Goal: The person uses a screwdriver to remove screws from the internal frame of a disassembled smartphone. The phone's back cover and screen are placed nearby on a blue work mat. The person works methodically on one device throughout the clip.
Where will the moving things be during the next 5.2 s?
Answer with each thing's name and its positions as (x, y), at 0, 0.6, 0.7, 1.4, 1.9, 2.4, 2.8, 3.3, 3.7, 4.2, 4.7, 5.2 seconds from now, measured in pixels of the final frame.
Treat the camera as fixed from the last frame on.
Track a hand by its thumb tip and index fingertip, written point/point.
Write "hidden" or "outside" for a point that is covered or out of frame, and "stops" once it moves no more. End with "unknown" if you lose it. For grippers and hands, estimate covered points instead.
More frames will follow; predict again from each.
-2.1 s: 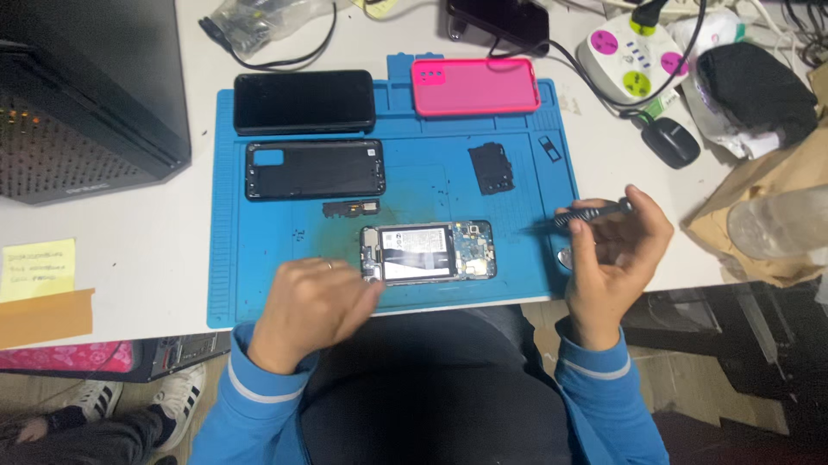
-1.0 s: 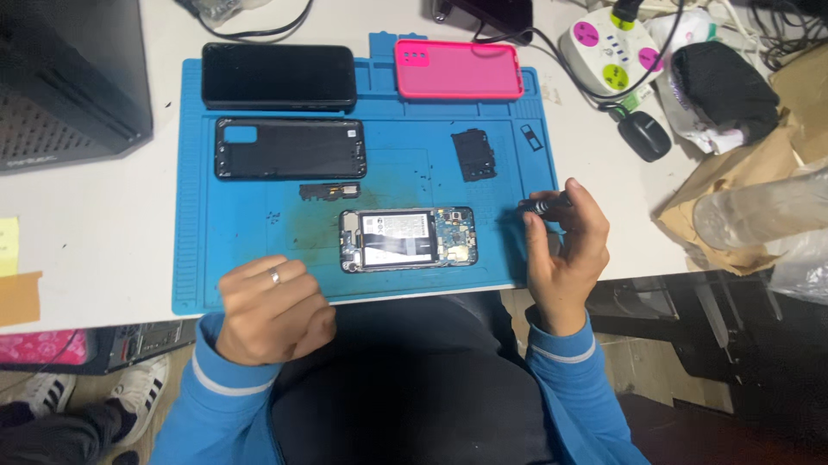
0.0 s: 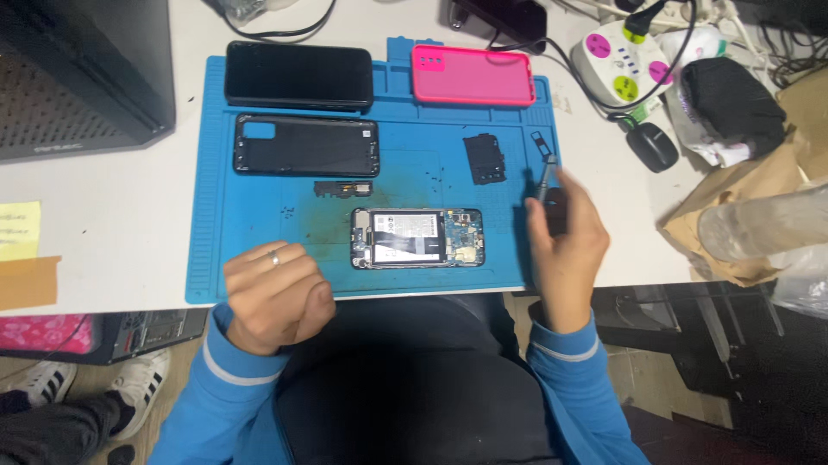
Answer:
metal precision screwdriver: (543, 187) (525, 190) stops
small black speaker module: (343, 189) (343, 189) (343, 189) (346, 189) (351, 200) (362, 224) (366, 235) (328, 231) (330, 228) (361, 232) stops
left hand: (328, 278)/(317, 304) (283, 215)/(259, 267) (295, 202)/(291, 211) (324, 198)/(318, 183) (322, 206)/(323, 199) (354, 253)/(361, 251) (375, 271)/(372, 272) (285, 248)/(271, 251) (297, 241)/(269, 231) (379, 266)/(379, 268) (378, 280)/(380, 274) (359, 262)/(368, 250)
right hand: (535, 199)/(563, 167) (519, 201)/(541, 176) (531, 209)/(537, 170) (482, 229)/(480, 194) (484, 228)/(482, 193) (480, 230)/(480, 195) (478, 233)/(477, 200) (477, 233)/(476, 202) (477, 233)/(474, 204) (474, 236)/(468, 207) stops

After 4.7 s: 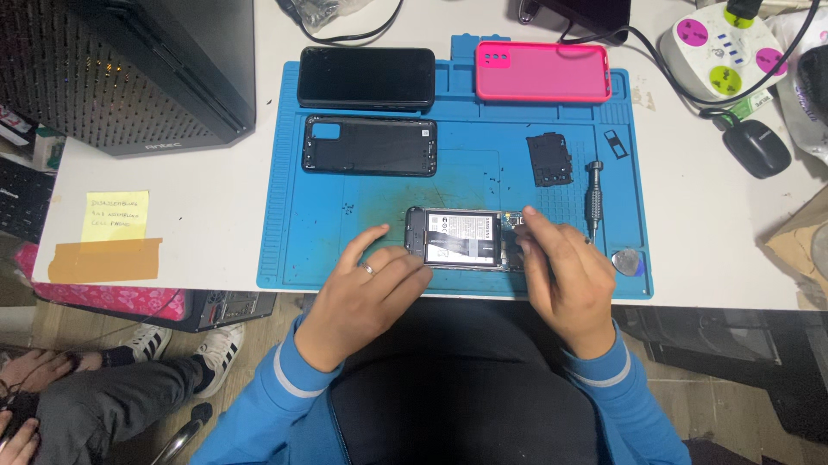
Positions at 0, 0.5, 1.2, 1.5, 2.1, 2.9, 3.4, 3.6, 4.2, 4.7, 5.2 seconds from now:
metal precision screwdriver: (594, 199) (594, 199) (594, 199) (594, 199) (594, 199) (593, 184) (579, 197) (566, 211) (585, 226) (576, 238) (575, 223)
left hand: (429, 279)/(431, 274) (412, 260)/(420, 249) (419, 255)/(422, 225) (417, 255)/(421, 225) (375, 235)/(414, 222) (351, 241)/(393, 218) (351, 238)/(381, 227) (347, 238)/(378, 235) (342, 238)/(378, 241) (345, 243)/(378, 257) (268, 232)/(279, 223)
right hand: (529, 240)/(525, 211) (531, 242)/(525, 214) (529, 241)/(523, 213) (507, 241)/(499, 218) (422, 300)/(407, 254) (599, 180)/(624, 178) (585, 187)/(608, 185) (569, 210)/(577, 206) (577, 350)/(589, 285) (603, 307)/(584, 310) (572, 244)/(579, 207)

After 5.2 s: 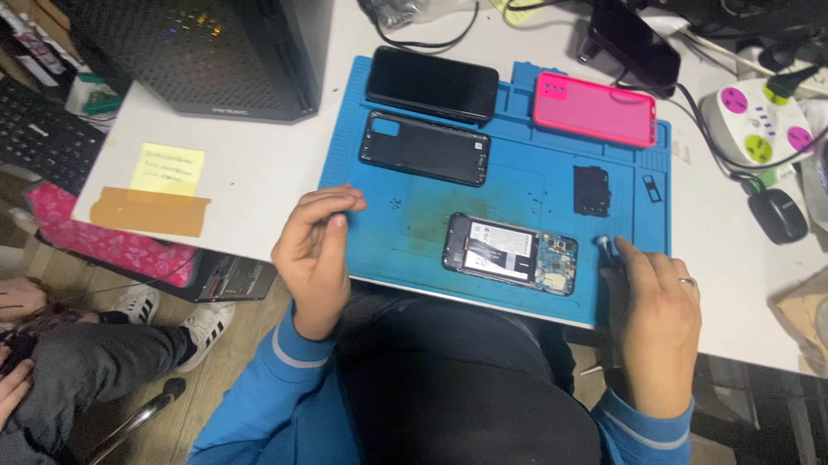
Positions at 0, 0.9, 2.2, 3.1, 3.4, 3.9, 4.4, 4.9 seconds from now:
metal precision screwdriver: (611, 256) (657, 244) (653, 244) (667, 241) stops
left hand: (338, 211)/(351, 204) (394, 199)/(389, 196) (351, 204)/(355, 198) (464, 206)/(462, 208) (466, 208)/(466, 211) (466, 214)/(466, 213) (462, 217)/(467, 214) (462, 224)/(465, 217)
right hand: (606, 275)/(618, 242) (649, 245)/(703, 224) (646, 247)/(700, 227) (650, 247)/(706, 225) stops

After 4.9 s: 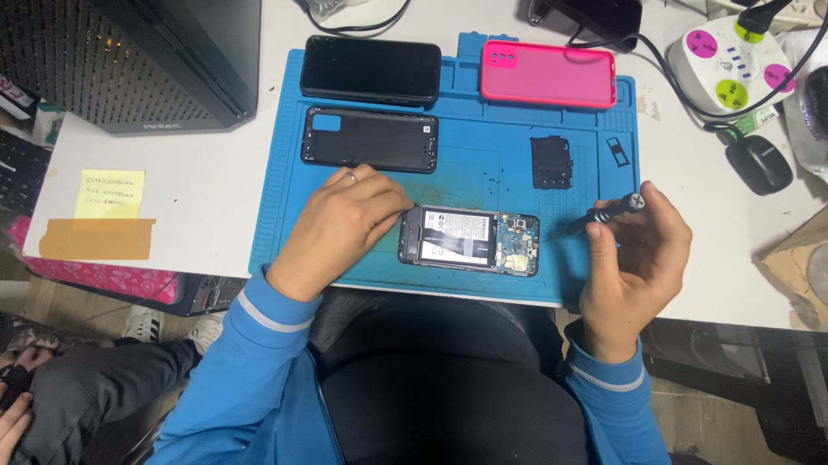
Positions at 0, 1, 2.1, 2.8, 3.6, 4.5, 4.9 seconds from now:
metal precision screwdriver: (611, 211) (609, 211) (596, 210) (568, 203) (411, 161) stops
left hand: (405, 217)/(408, 209) (399, 224)/(407, 212) (396, 207)/(401, 198) (382, 229)/(385, 211) (384, 228)/(385, 228) stops
right hand: (595, 219)/(650, 192) (595, 219)/(648, 191) (580, 222)/(632, 187) (557, 212)/(601, 179) (407, 172)/(418, 118) (405, 172)/(415, 118) (403, 176)/(413, 126)

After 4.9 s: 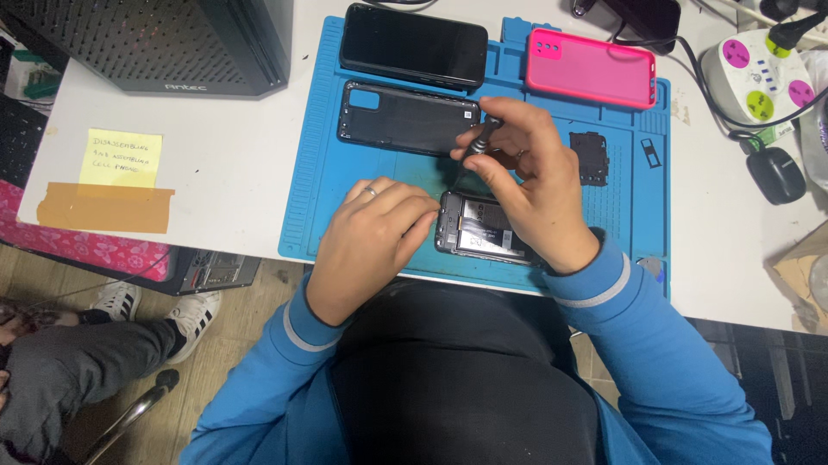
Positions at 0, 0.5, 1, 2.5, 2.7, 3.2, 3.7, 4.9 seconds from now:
right hand: (468, 160)/(487, 108) (471, 160)/(477, 119) (488, 158)/(477, 115) (468, 159)/(478, 108) (468, 160)/(478, 108) (477, 156)/(478, 108) (464, 161)/(481, 111) (484, 157)/(468, 114)

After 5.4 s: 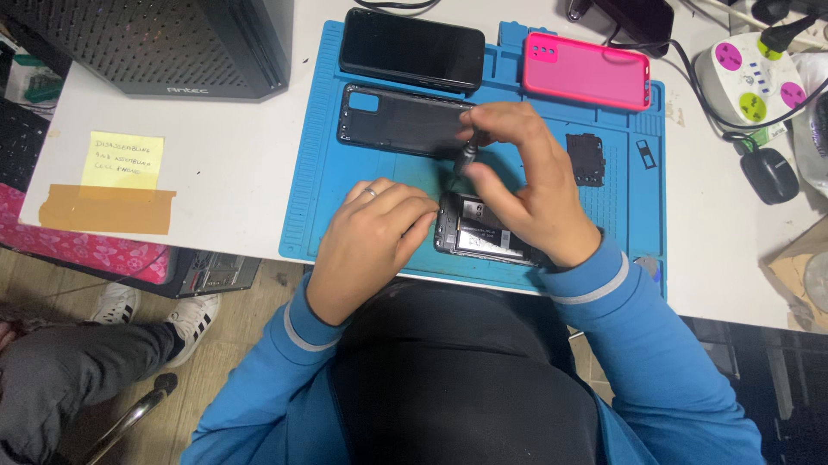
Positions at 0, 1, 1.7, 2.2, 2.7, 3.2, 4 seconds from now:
right hand: (470, 161)/(470, 112) (455, 158)/(498, 121) (479, 153)/(471, 120) (473, 162)/(470, 120) (472, 163)/(462, 122) (470, 167)/(454, 126) (477, 158)/(475, 125)

